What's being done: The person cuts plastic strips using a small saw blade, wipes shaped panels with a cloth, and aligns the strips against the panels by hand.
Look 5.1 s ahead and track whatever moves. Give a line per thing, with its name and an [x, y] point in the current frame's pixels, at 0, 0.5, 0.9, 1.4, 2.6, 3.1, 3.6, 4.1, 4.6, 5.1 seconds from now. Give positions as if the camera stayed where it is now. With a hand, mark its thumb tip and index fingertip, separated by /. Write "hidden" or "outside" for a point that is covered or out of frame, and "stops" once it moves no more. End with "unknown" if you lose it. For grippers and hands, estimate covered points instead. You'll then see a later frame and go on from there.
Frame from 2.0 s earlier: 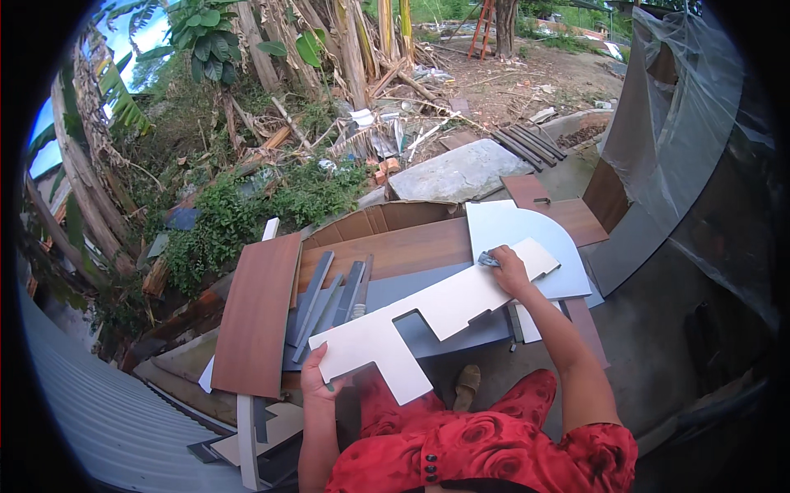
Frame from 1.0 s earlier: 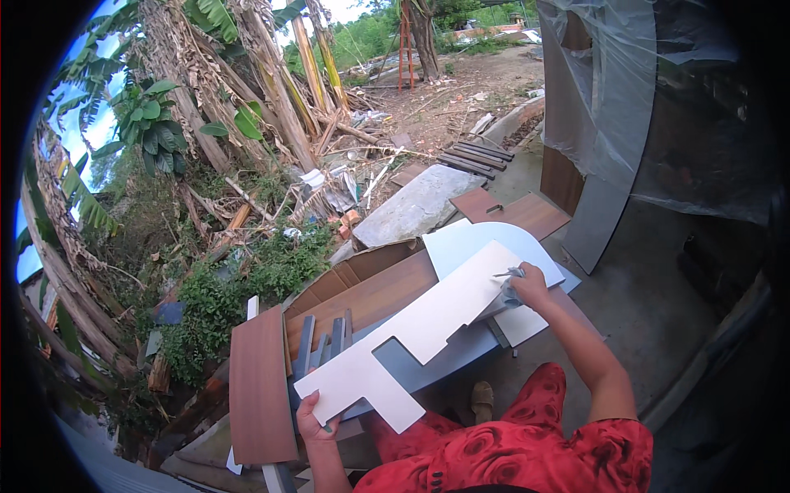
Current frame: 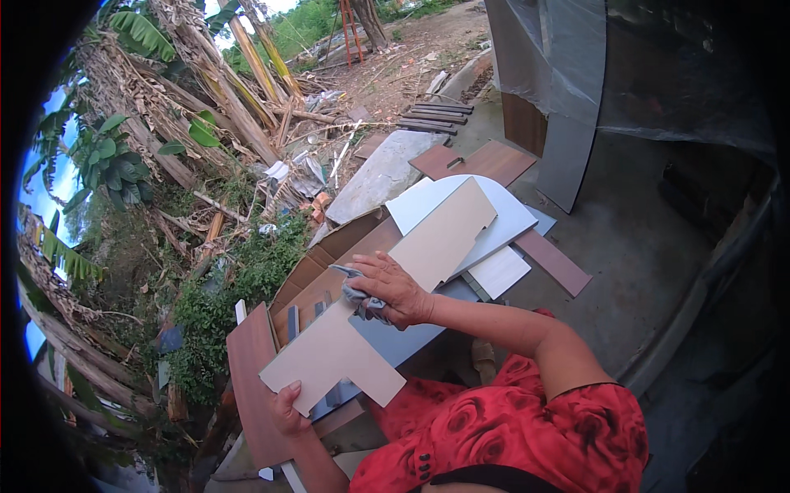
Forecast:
cream notched panel: [393, 265] [381, 282] [369, 272] [412, 305] [407, 348] [411, 337] [409, 338] [402, 351] [385, 376] [388, 373]
blue-grey cloth: [363, 299] [471, 217] [445, 256] [482, 278] [433, 290] [493, 218] [403, 302] [458, 221] [329, 353] [487, 286]
left hand: [292, 387]/[283, 359] [296, 388]/[285, 359] [287, 378]/[274, 341] [319, 411]/[320, 384] [330, 426]/[340, 410] [327, 425]/[336, 409] [329, 428]/[338, 409] [325, 424]/[334, 403] [324, 424]/[310, 391] [329, 420]/[333, 396]
right hand: [371, 303]/[351, 280] [476, 212]/[477, 204] [454, 248]/[454, 239] [476, 251]/[473, 245] [442, 303]/[433, 290] [498, 227]/[497, 220] [423, 303]/[411, 291] [462, 227]/[459, 218] [346, 351]/[333, 348] [469, 262]/[469, 272]

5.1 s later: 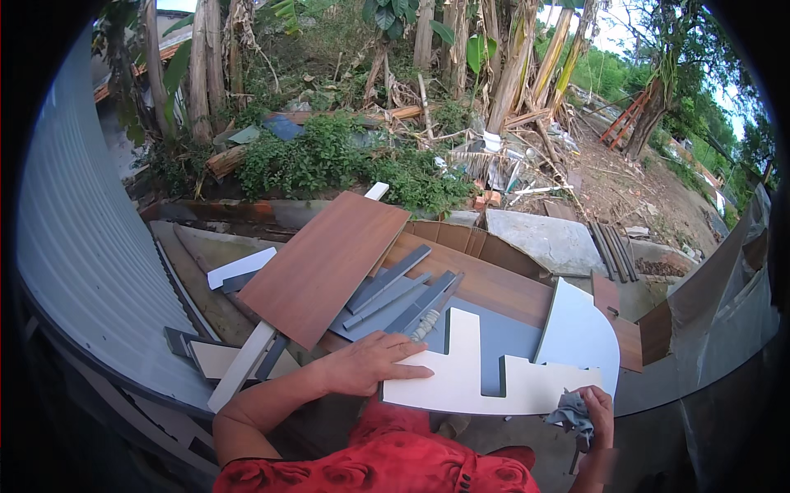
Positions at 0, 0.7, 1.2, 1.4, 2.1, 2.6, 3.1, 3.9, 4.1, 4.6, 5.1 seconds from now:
cream notched panel: [491, 404] [531, 413] [518, 416] [511, 401] [469, 337] [487, 323] [487, 327] [481, 326] [490, 331] [501, 321] [501, 321]
blue-grey cloth: [570, 415] [522, 450] [513, 446] [507, 436] [474, 369] [492, 373] [494, 422] [516, 436] [551, 441] [584, 450] [583, 439]
left hand: [390, 375]/[429, 371] [398, 405]/[443, 396] [397, 409]/[436, 390] [380, 386]/[415, 358] [347, 392]/[370, 375] [408, 365]/[420, 344] [419, 372]/[428, 357] [408, 383]/[411, 391] [422, 392]/[416, 398] [527, 351]/[520, 349] [537, 352]/[529, 351]
right hand: [584, 392]/[572, 395] [565, 425]/[524, 414] [532, 419]/[516, 411] [527, 405]/[510, 398] [472, 342]/[466, 342] [500, 344]/[491, 344] [498, 397]/[488, 393] [533, 415]/[523, 408] [572, 423]/[564, 415] [594, 444]/[604, 446] [572, 442]/[587, 439]

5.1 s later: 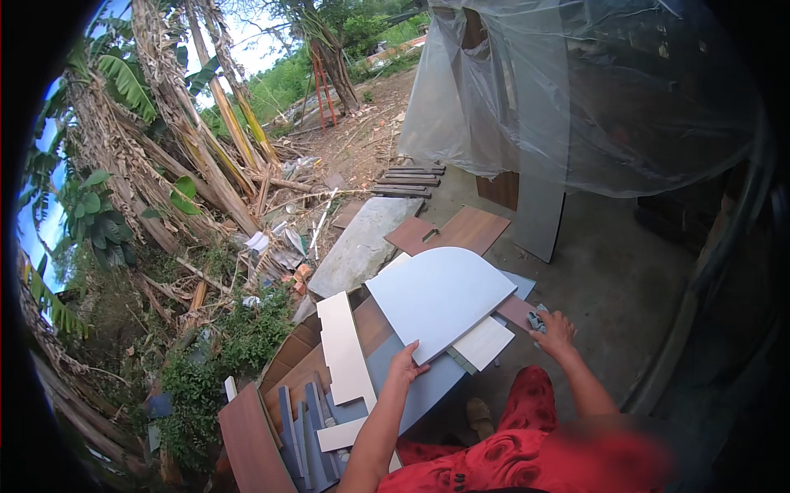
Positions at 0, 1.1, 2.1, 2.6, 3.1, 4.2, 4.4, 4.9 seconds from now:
blue-grey cloth: [537, 320] [536, 319] [407, 380] [375, 404] [410, 329] [422, 380] [431, 364] [431, 354]
pale blue quarter-round panel: [438, 297] [428, 353] [419, 378] [416, 376] [408, 385] [413, 366] [411, 359] [416, 350]
left hand: [417, 339]/[417, 343] [377, 395]/[383, 380] [363, 421]/[379, 409] [386, 435]/[381, 412] [394, 438]/[389, 415] [380, 407]/[389, 390] [365, 395]/[382, 376] [390, 353]/[384, 346]
right hand: [532, 334]/[540, 314] [534, 331]/[535, 318] [415, 391]/[405, 376] [384, 412]/[374, 396] [412, 336]/[411, 327] [449, 402]/[422, 381] [454, 377]/[432, 363] [452, 361]/[438, 350]

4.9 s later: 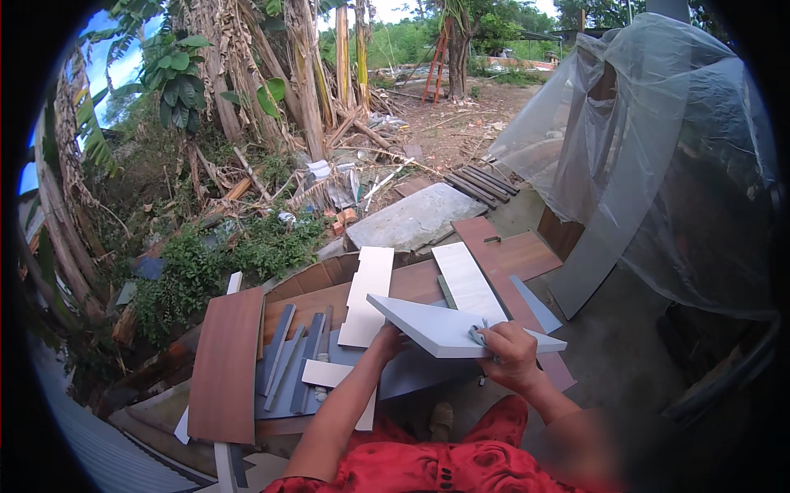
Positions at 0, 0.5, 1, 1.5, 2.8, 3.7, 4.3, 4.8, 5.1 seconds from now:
blue-grey cloth: [479, 334] [474, 316] [493, 293] [481, 317] [451, 354] [521, 409] [486, 421] [487, 418] [495, 419]
pale blue quarter-round panel: [454, 328] [450, 322] [409, 337] [407, 362] [407, 367] [415, 366] [259, 359] [256, 369] [259, 370]
left hand: [417, 322]/[412, 313] [409, 341]/[416, 333] [339, 374]/[345, 354] [352, 369]/[360, 351] [356, 359]/[366, 350] [357, 367]/[368, 360] [227, 379]/[230, 369] [226, 396]/[230, 386] [226, 404]/[231, 399]
right hand: [490, 349]/[489, 333] [470, 334]/[470, 310] [468, 288]/[473, 273] [473, 309]/[478, 310] [446, 371]/[451, 356] [523, 396]/[523, 404] [488, 412]/[490, 418] [489, 413]/[493, 418] [498, 411]/[500, 412]

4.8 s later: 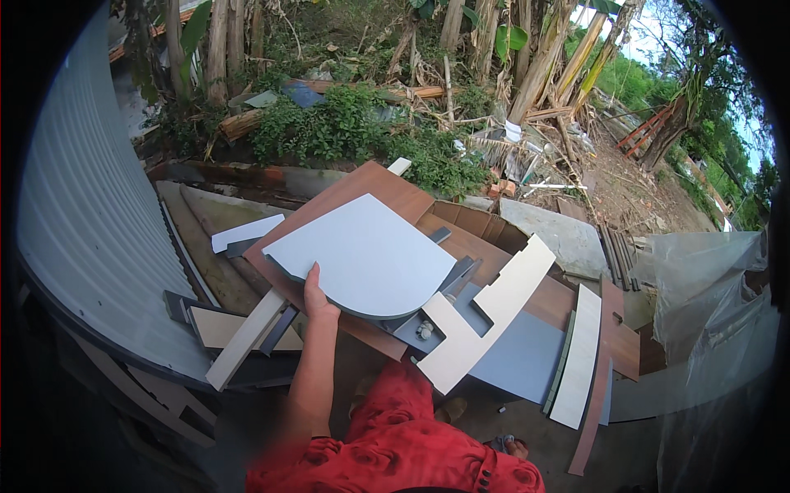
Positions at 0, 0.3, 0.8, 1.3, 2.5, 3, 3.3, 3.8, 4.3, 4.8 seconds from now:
blue-grey cloth: [501, 444] [499, 447] [499, 453] [505, 450] [504, 451] [505, 451] [502, 451] [522, 424] [508, 427] [496, 438]
pale blue quarter-round panel: [363, 259] [361, 260] [368, 260] [363, 257] [384, 266] stops
narrow grey strip with green edge: [559, 362] [559, 362] [559, 362] [559, 362] [559, 362] [559, 362] [559, 362] [567, 367] [553, 371] [525, 363]
left hand: [315, 263]/[324, 256] [306, 269]/[311, 267] [311, 260]/[275, 259] [318, 255]/[297, 242] unknown
right hand: [507, 441]/[505, 447] [508, 443]/[507, 445] [512, 444]/[501, 446] [516, 440]/[505, 442] [515, 437]/[506, 440] [516, 438]/[506, 440] [515, 436]/[504, 438] [543, 403]/[521, 408] [517, 404]/[505, 409] [494, 418]/[488, 426]

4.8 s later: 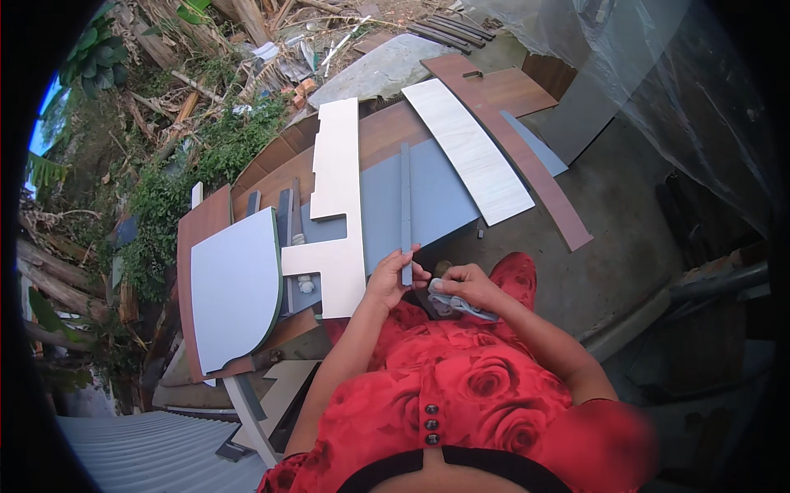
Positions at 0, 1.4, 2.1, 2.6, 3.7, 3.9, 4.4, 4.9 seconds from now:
cream notched panel: [346, 212] [346, 212] [346, 212] [346, 212] [344, 198] [349, 198] [361, 200] [364, 194]
blue-grey cloth: [454, 302] [401, 231] [472, 158] [481, 170] stops
narrow grey strip with green edge: [406, 212] [376, 272] [393, 203] [373, 212] stops
left hand: [409, 253]/[417, 248] [353, 324]/[366, 304] [399, 270]/[384, 243] [336, 314]/[318, 301] [330, 299]/[334, 303] [339, 300]/[344, 305] [319, 291]/[328, 297] [302, 284]/[295, 284]
right hand: [437, 283]/[444, 291] [401, 237]/[406, 229] [462, 191]/[471, 164] [410, 265]/[407, 240] [375, 303]/[371, 297] [380, 302]/[374, 289] [403, 294]/[392, 281] [411, 285]/[396, 276]

